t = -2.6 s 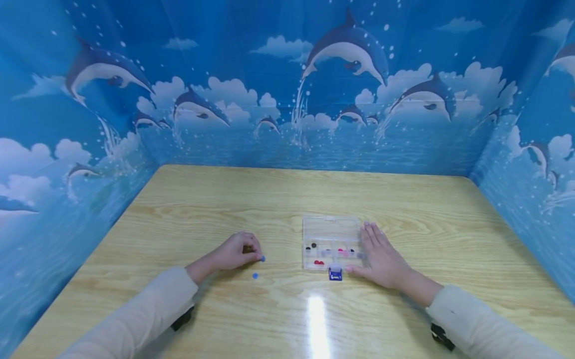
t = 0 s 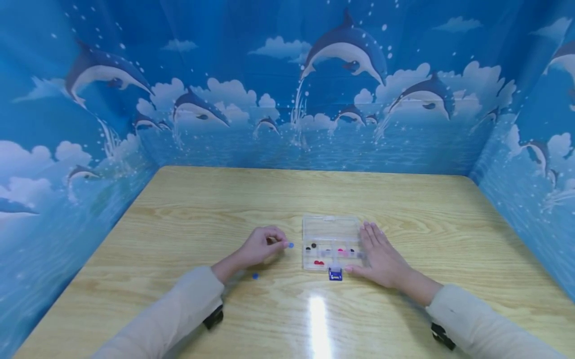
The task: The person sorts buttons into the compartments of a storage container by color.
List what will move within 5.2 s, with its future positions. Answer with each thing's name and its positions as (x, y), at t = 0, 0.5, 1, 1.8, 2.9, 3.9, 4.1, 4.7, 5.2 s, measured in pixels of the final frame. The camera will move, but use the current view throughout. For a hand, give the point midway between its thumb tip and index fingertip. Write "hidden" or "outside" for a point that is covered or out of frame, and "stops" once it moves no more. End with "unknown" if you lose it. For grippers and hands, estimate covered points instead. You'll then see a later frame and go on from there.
small blue button: (291, 245) (299, 243) (308, 241) (325, 245) (346, 252) hidden hidden hidden hidden
left hand: (286, 246) (295, 244) (304, 242) (321, 246) (343, 253) (349, 258) (350, 256) (343, 251) (333, 249)

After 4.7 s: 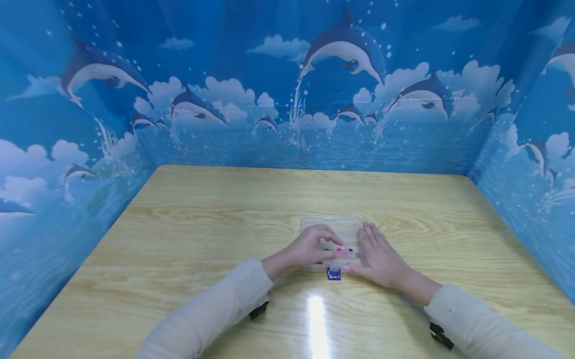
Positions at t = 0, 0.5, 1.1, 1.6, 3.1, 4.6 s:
left hand: (341, 251) (332, 249) (315, 244) (304, 243) (269, 260) (256, 276)

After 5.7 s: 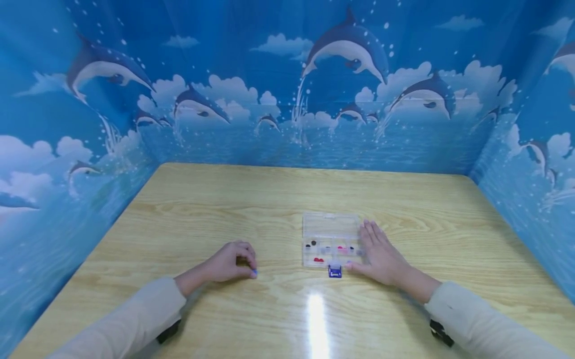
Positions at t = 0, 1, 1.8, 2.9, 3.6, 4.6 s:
small blue button: (255, 272) (257, 269) (267, 256) (283, 249) (297, 245) (321, 246)
left hand: (255, 274) (255, 267) (265, 255) (281, 249) (295, 244) (318, 244)

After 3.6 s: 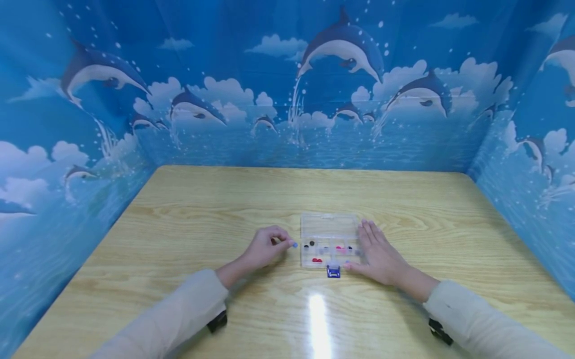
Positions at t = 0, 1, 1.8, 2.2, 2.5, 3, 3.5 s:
small blue button: (295, 245) (319, 246) (335, 248) (343, 253) (344, 258) stops
left hand: (292, 245) (316, 245) (333, 248) (339, 253) (344, 256) (345, 257) unknown

